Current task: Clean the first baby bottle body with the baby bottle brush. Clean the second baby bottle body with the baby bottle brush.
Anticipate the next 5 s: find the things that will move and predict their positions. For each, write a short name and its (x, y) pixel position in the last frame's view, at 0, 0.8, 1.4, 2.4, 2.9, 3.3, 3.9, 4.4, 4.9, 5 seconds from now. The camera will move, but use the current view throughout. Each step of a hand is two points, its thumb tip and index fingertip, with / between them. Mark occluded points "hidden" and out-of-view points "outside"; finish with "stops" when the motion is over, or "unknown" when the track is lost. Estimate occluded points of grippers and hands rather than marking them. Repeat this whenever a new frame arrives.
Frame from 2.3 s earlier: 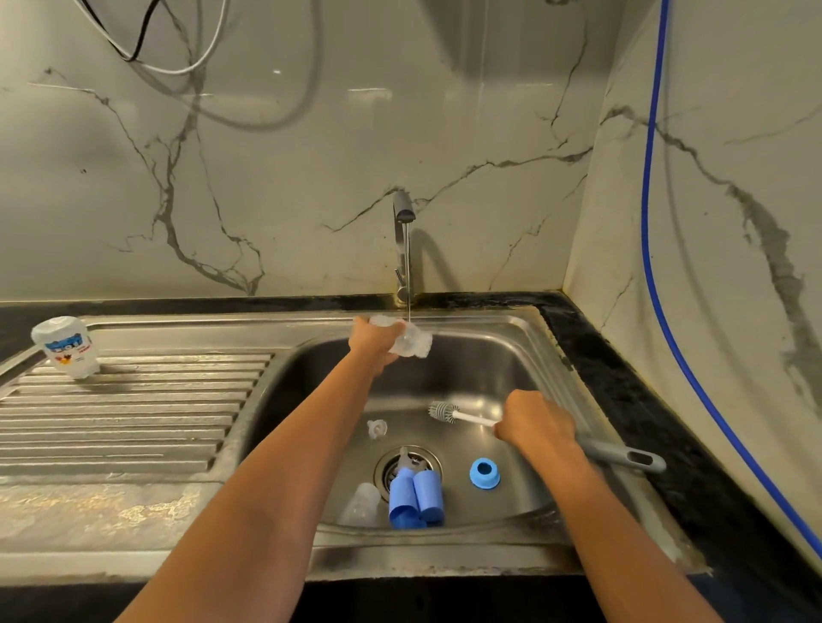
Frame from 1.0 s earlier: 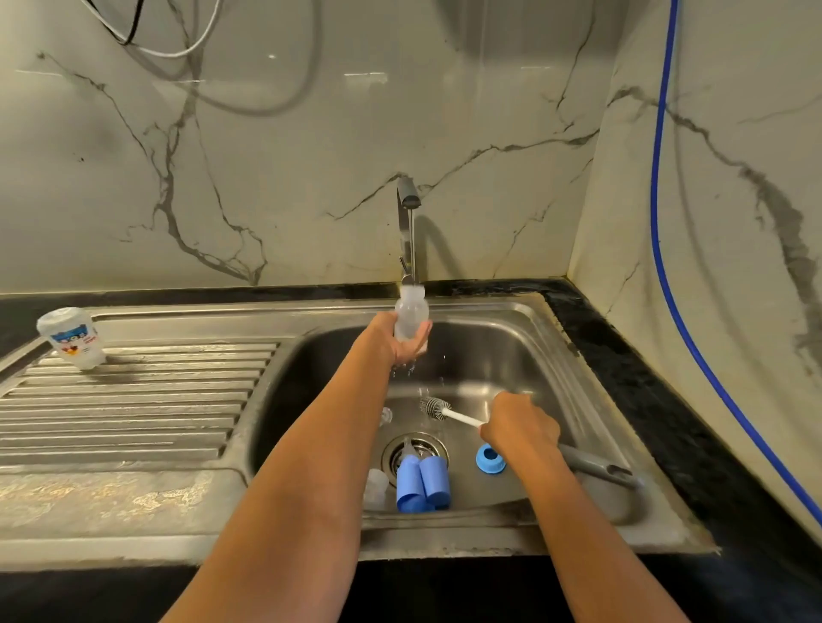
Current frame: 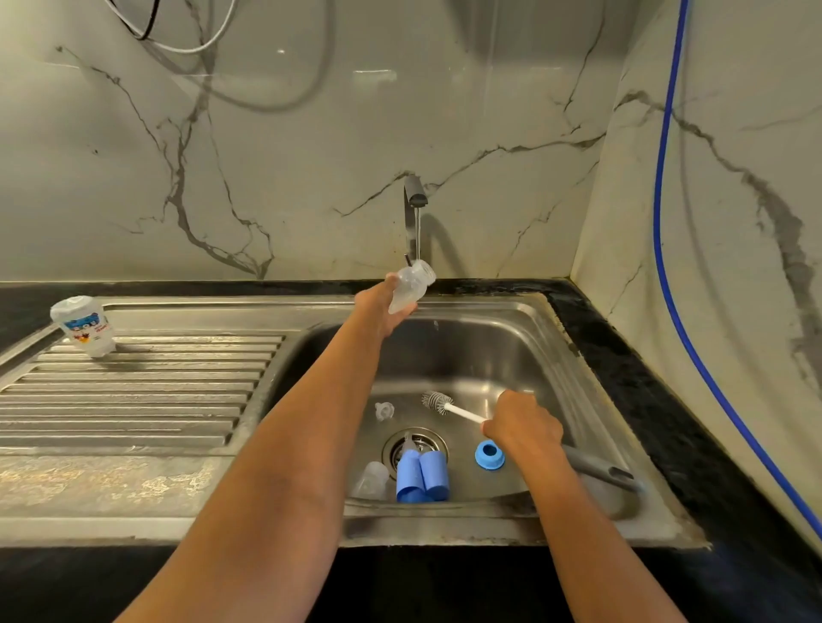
bottle brush with grey handle: (477, 419) (472, 381) (318, 367) (211, 377) (214, 377) (215, 380) (236, 374) (389, 374) (446, 398) (447, 402)
clear baby bottle body: (410, 286) (353, 234) (171, 302) (48, 351) (48, 351) (53, 352) (41, 355) stops
left hand: (401, 276)/(392, 289) (359, 251)/(338, 202) (175, 315)/(139, 272) (53, 361)/outside (52, 362)/(0, 328) (55, 367)/outside (95, 323)/(44, 286) (294, 364)/(281, 333) (353, 468)/(397, 448) (347, 472)/(400, 465)
right hand: (497, 420)/(502, 410) (485, 387)/(497, 392) (325, 376)/(331, 388) (216, 382)/(228, 394) (221, 381)/(232, 393) (222, 385)/(231, 396) (245, 381)/(252, 393) (397, 381)/(404, 396) (455, 405)/(463, 419) (452, 407)/(461, 420)

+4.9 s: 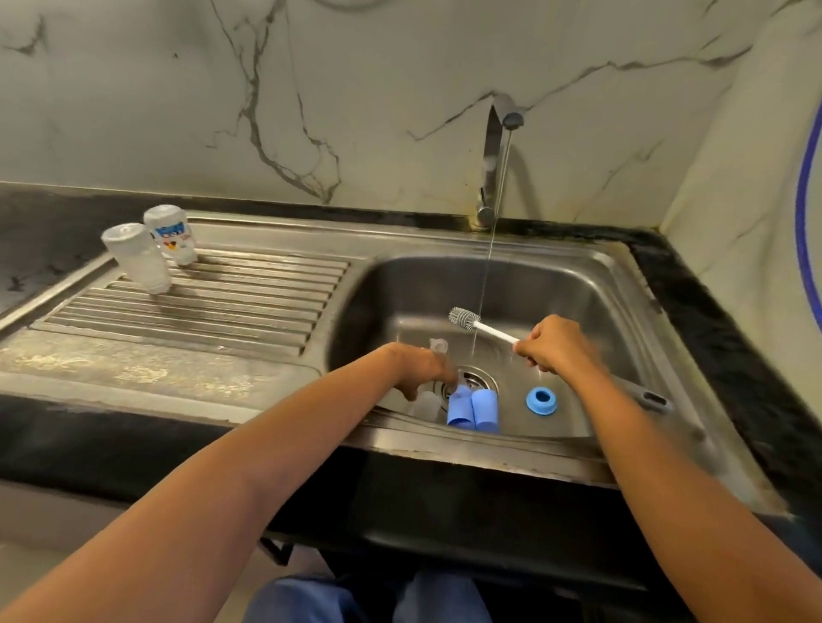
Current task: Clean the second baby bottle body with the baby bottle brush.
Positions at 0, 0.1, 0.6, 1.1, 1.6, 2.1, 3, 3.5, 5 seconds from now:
bottle brush with grey handle: (510, 339) (510, 344) (541, 338) (551, 321) (549, 278) (546, 288) (513, 305) (535, 309) (525, 321)
small clear baby bottle body: (425, 405) (425, 407) (447, 351) (486, 262) (487, 256) (495, 289) (466, 307) (475, 303) (448, 297)
left hand: (409, 394)/(452, 382) (403, 397)/(453, 398) (431, 359)/(441, 323) (493, 264)/(476, 263) (491, 281)/(473, 246) (494, 310)/(479, 281) (473, 328)/(452, 305) (469, 321)/(464, 287) (452, 288)/(453, 303)
right hand: (518, 347)/(526, 362) (515, 349)/(523, 363) (567, 344)/(561, 343) (578, 330)/(572, 323) (563, 275)/(564, 290) (562, 288)/(563, 304) (533, 306)/(533, 322) (554, 313)/(554, 330) (539, 329)/(537, 350)

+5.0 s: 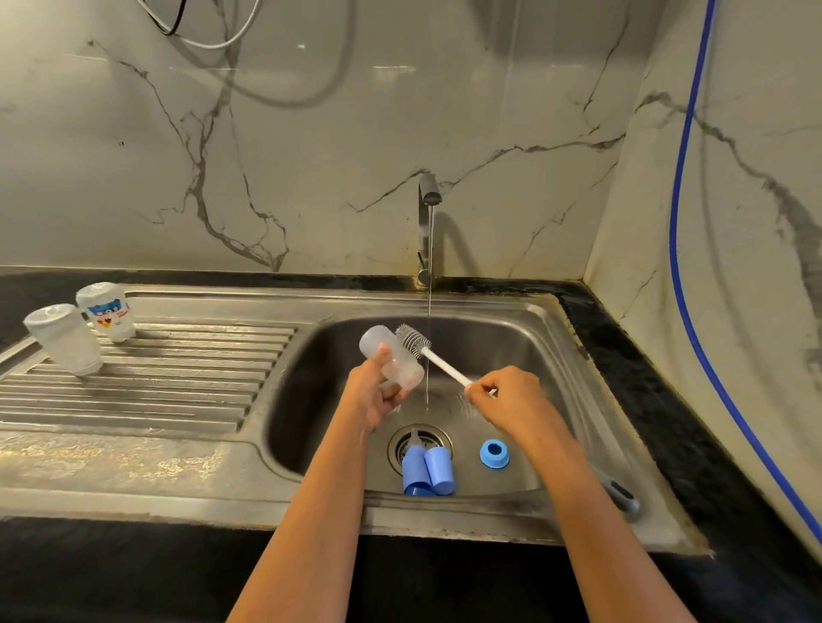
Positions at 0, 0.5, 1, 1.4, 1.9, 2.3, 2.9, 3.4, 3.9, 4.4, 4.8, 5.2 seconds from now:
small clear baby bottle body: (392, 357) (380, 352) (359, 345) (381, 347) (376, 350) (388, 343) (382, 345) (373, 348) (371, 348) (369, 349) (374, 341) (373, 343)
left hand: (393, 349)/(396, 363) (373, 346)/(386, 352) (364, 328)/(362, 340) (373, 331)/(375, 346) (369, 343)/(381, 347) (387, 326)/(397, 336) (383, 336)/(393, 336) (375, 326)/(380, 332) (389, 329)/(377, 334) (398, 337)/(382, 337) (403, 337)/(388, 335) (409, 340)/(386, 336)
right hand: (474, 384)/(475, 405) (464, 387)/(466, 407) (459, 387)/(452, 410) (472, 382)/(469, 404) (465, 384)/(460, 408) (466, 370)/(460, 393) (464, 379)/(458, 403) (460, 385)/(456, 411) (472, 387)/(466, 413) (472, 387)/(469, 413) (473, 383)/(477, 409) (471, 380)/(474, 404)

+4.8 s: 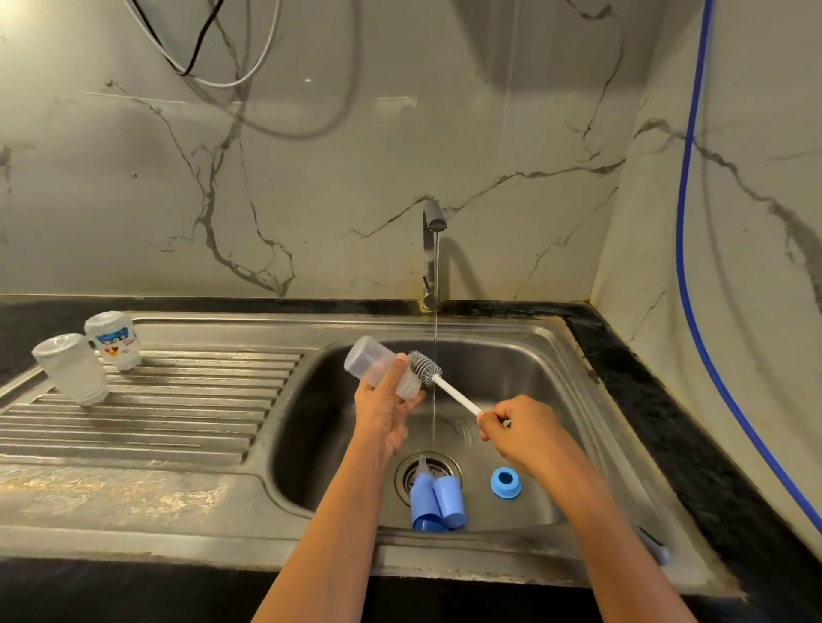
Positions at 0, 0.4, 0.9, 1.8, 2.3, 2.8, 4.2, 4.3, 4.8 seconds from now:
left hand: (410, 363)/(395, 361) (416, 366)/(393, 362) (417, 369)/(394, 365) (422, 372)/(402, 370) (417, 372)/(396, 368) (413, 370)/(395, 368) (416, 373)/(389, 367) (410, 369)/(378, 370) (402, 368)/(379, 371)

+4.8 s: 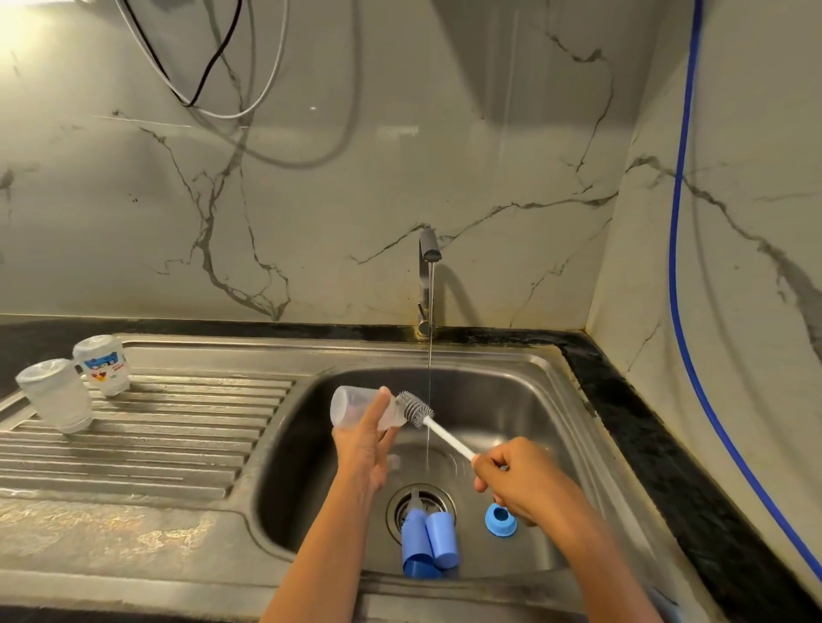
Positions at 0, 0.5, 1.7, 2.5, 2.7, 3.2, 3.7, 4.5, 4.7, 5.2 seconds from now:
bottle brush with grey handle: (466, 452) (462, 457) (501, 443) (495, 427) (500, 439) (473, 448) (461, 462) (463, 456) (464, 467) (463, 465)
small clear baby bottle body: (367, 409) (364, 411) (420, 364) (409, 383) (416, 400) (420, 422) (416, 433) (407, 428) (420, 433) (413, 428)
left hand: (394, 399)/(371, 401) (393, 399)/(364, 404) (413, 355)/(411, 368) (412, 369)/(412, 380) (419, 389)/(407, 389) (423, 411)/(396, 405) (418, 428)/(402, 415) (408, 422)/(391, 410) (420, 427)/(408, 411) (411, 422)/(398, 406)
right hand: (480, 455)/(481, 487) (474, 460)/(476, 492) (517, 444)/(522, 455) (507, 426)/(507, 439) (511, 434)/(506, 444) (483, 445)/(489, 464) (473, 458)/(484, 479) (475, 455)/(483, 487) (477, 464)/(485, 493) (478, 466)/(482, 491)

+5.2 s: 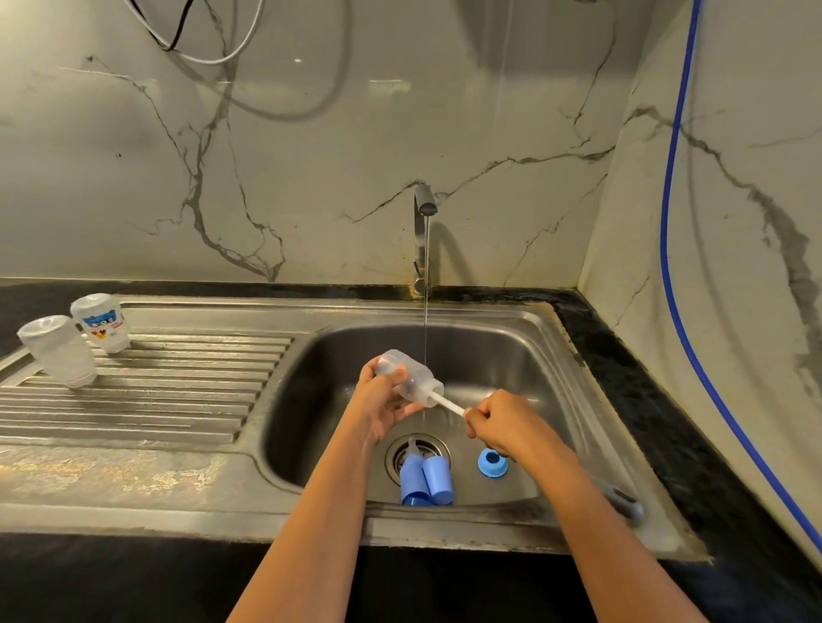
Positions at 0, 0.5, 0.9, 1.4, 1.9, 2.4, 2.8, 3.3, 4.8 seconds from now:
bottle brush with grey handle: (459, 410) (492, 397) (478, 387) (456, 393) (456, 397) (471, 403) (506, 387) (450, 392) (486, 399)
small clear baby bottle body: (411, 378) (380, 376) (406, 375) (414, 371) (414, 376) (409, 379) (396, 383) (409, 371) (392, 377)
left hand: (408, 372)/(396, 358) (383, 367)/(362, 365) (406, 366)/(392, 364) (414, 364)/(399, 357) (413, 370)/(399, 361) (408, 370)/(394, 368) (396, 367)/(384, 375) (408, 364)/(394, 359) (395, 367)/(376, 368)
right hand: (472, 410)/(476, 433) (499, 391)/(501, 403) (482, 379)/(479, 382) (470, 391)/(473, 414) (471, 398)/(470, 420) (480, 404)/(484, 426) (514, 379)/(503, 375) (463, 393)/(469, 411) (491, 400)/(496, 410)

